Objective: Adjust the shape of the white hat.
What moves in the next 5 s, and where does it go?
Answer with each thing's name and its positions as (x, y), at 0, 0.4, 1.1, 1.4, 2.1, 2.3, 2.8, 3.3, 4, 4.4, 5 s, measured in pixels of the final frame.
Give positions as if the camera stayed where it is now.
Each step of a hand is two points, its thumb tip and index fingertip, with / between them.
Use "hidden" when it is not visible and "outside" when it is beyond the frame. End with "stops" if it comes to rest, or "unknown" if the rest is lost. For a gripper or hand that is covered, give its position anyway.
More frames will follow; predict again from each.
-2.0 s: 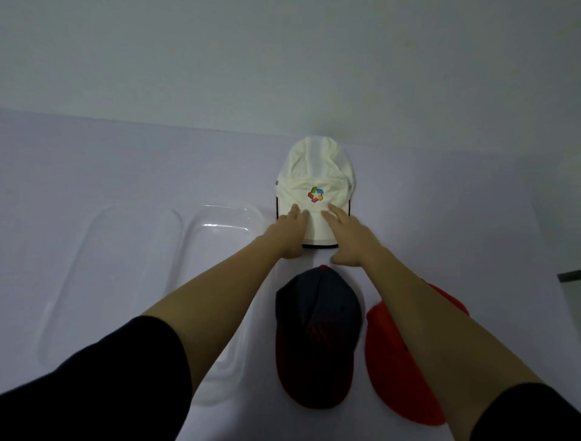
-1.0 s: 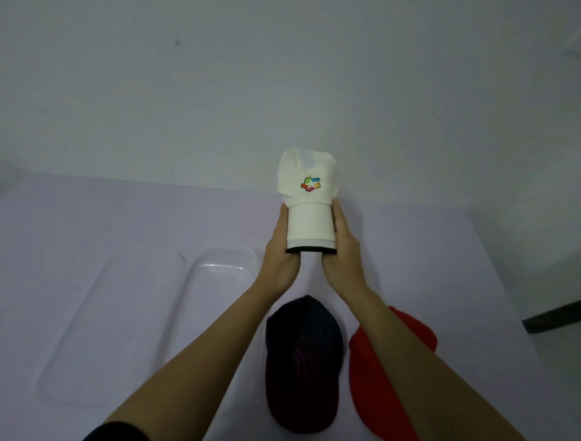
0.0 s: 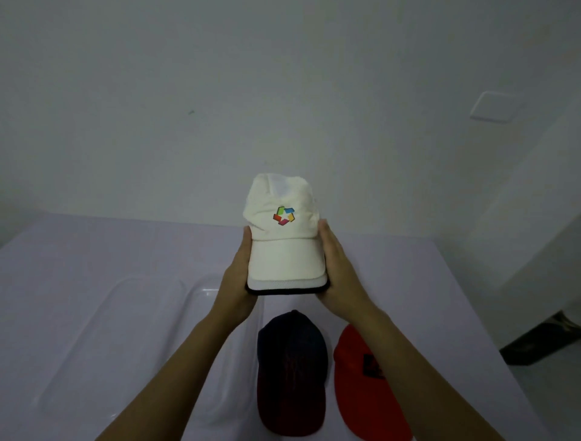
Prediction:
white cap with colorful star logo: (285, 233) (303, 241) (299, 242) (306, 266) (263, 288) (291, 296) (307, 311) (308, 288) (312, 254) (304, 268) (300, 288)
left hand: (260, 256)/(267, 237) (302, 274)/(276, 226) (294, 281)/(274, 237) (277, 258)/(264, 202) (289, 218)/(277, 250) (303, 211)/(299, 250) (314, 240)/(313, 259) (304, 226)/(301, 221) (294, 253)/(302, 255) (294, 267)/(295, 269) (285, 276)/(275, 271)
right hand: (297, 267)/(316, 221) (312, 270)/(328, 227) (299, 287)/(309, 249) (312, 299)/(319, 256) (330, 289)/(322, 243) (311, 252)/(303, 248) (336, 251)/(322, 250) (338, 287)/(315, 271) (336, 259)/(323, 258) (318, 273)/(314, 277) (316, 291)/(326, 286)

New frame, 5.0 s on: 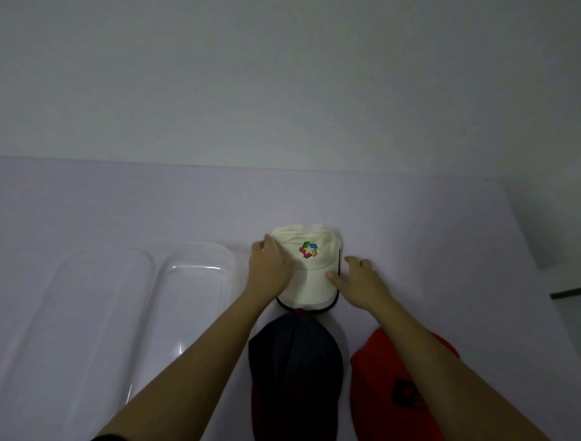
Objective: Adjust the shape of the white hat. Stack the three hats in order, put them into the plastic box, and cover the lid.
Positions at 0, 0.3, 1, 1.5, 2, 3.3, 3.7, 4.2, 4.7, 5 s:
navy cap with maroon brim: (296, 384) (296, 384) (296, 384) (296, 384) (296, 384) (292, 380) (291, 385) (226, 370) (149, 371) (165, 374)
left hand: (286, 252)/(273, 240) (282, 236)/(282, 218) (298, 229)/(297, 226) (305, 220)/(296, 227) (278, 236)/(283, 225) (272, 308)/(277, 339) (270, 310)/(278, 344) (227, 286)/(230, 263) (161, 304)/(165, 295) (175, 314)/(175, 311)
right hand: (330, 270)/(345, 256) (333, 243)/(329, 217) (321, 233)/(315, 226) (319, 221)/(322, 228) (327, 244)/(330, 231) (320, 315)/(308, 326) (315, 311)/(302, 310) (280, 269)/(255, 266) (210, 373)/(229, 349) (213, 371)/(227, 349)

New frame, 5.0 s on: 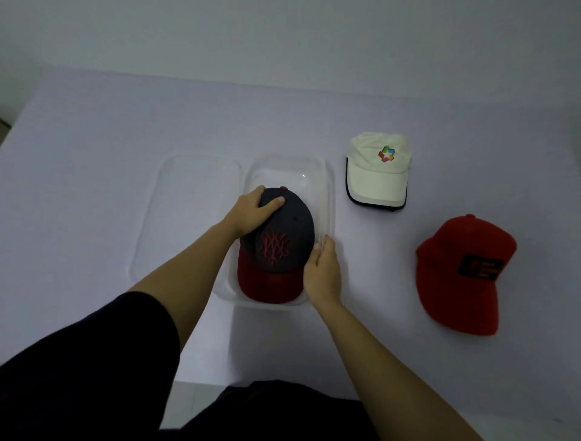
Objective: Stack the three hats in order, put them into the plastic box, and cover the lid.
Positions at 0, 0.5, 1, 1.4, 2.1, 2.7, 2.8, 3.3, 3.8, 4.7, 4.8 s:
navy cap with maroon brim: (276, 245) (282, 244) (282, 244) (282, 244) (282, 244) (282, 244) (282, 244) (282, 244) (282, 244) (265, 249) (266, 249)
red cap with black patch: (464, 273) (464, 273) (467, 273) (462, 279) (458, 283) (471, 285) (473, 284) (474, 255) (282, 148) (276, 181) (279, 186)
left hand: (283, 198)/(275, 201) (339, 179)/(334, 157) (468, 243)/(436, 233) (444, 238)/(448, 245) (438, 236)/(436, 240) (482, 248)/(460, 242) (485, 255)/(462, 244) (485, 234)/(454, 216) (272, 122)/(279, 107) (269, 179)/(275, 177) (272, 192)/(277, 191)
right hand: (318, 242)/(321, 232) (394, 218)/(401, 200) (506, 254)/(515, 241) (523, 262)/(516, 267) (516, 254)/(503, 253) (504, 242)/(487, 243) (509, 240)/(492, 240) (516, 195)/(488, 204) (309, 231)/(322, 193) (276, 254)/(278, 212) (274, 250)/(278, 207)

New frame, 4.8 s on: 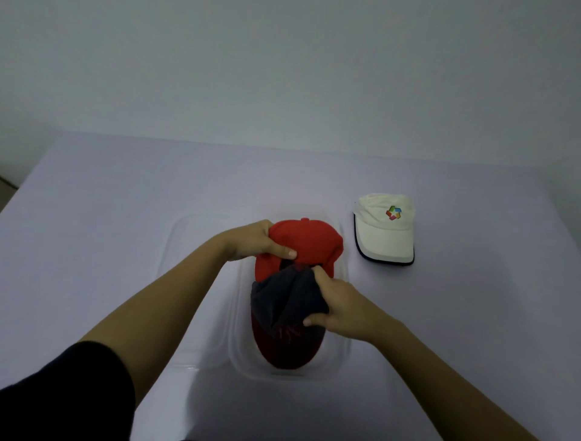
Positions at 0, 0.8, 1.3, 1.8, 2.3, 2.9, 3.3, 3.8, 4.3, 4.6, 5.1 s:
white cap with colorful star logo: (384, 228) (384, 228) (384, 228) (384, 228) (389, 234) (407, 219) (347, 212) (295, 186) (301, 185) (309, 217) (301, 224)
red cap with black patch: (300, 252) (293, 243) (301, 240) (301, 240) (301, 240) (301, 240) (301, 240) (301, 240) (282, 250) (280, 254) (273, 265)
left hand: (294, 257)/(297, 255) (289, 243)/(276, 216) (290, 214)/(282, 201) (400, 215)/(368, 191) (392, 225)/(381, 207) (401, 215)/(396, 204) (336, 212)/(341, 194) (281, 182)/(279, 157) (288, 186)/(278, 160) (292, 220)/(287, 195) (285, 233)/(293, 216)
right hand: (300, 318)/(301, 273) (298, 299)/(311, 243) (319, 276)/(339, 226) (411, 233)/(433, 209) (404, 239)/(401, 222) (435, 218)/(409, 194) (372, 210)/(368, 179) (292, 291)/(306, 225) (293, 308)/(295, 229) (291, 321)/(294, 232) (285, 329)/(292, 236)

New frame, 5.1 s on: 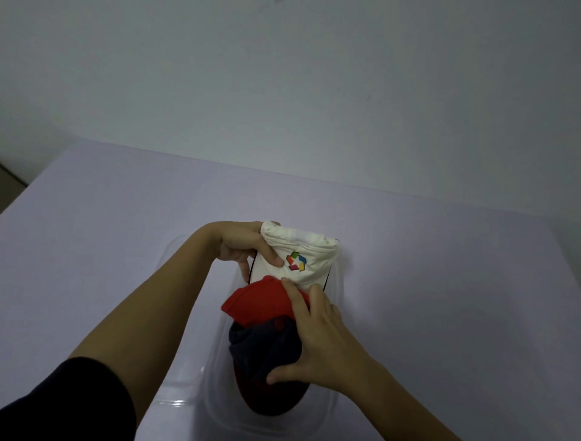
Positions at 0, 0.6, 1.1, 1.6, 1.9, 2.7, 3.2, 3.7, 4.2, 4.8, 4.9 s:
red cap with black patch: (261, 302) (275, 298) (282, 286) stops
clear plastic lid: (186, 346) (186, 346) (186, 346) (186, 346) (186, 346) (186, 346) (186, 346) (187, 315) (150, 265) (280, 341) (278, 345)
left hand: (278, 268)/(288, 250) (276, 278)/(281, 264) (288, 261)/(278, 246) (281, 253)/(270, 254) (257, 264)/(260, 261) (256, 311)/(261, 306) (252, 296)/(247, 306) (164, 325)/(112, 332) (104, 285)/(67, 242) (240, 316)/(227, 299) (242, 316)/(226, 286)
right hand: (265, 377)/(283, 274) (290, 326)/(300, 255) (317, 254)/(327, 250) (314, 262)/(322, 256) (308, 285)/(312, 276) (305, 331)/(321, 351) (312, 326)/(319, 329) (320, 372)/(331, 340) (308, 343)/(336, 310) (325, 328)/(351, 305) (322, 328)/(351, 303)

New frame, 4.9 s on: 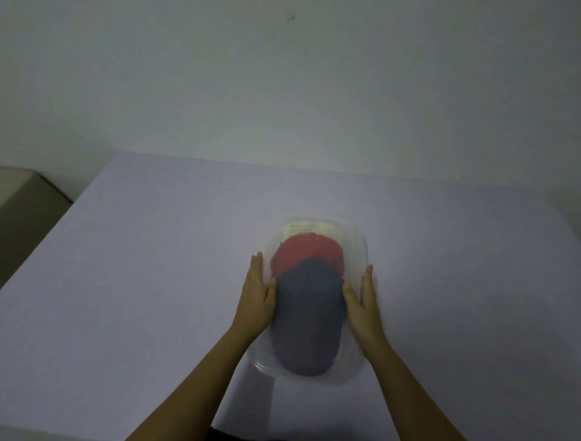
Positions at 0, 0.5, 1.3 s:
left hand: (277, 275)/(261, 254) (276, 277)/(267, 256) (265, 339)/(252, 320)
right hand: (345, 281)/(368, 263) (341, 285)/(360, 262) (334, 353)/(348, 328)

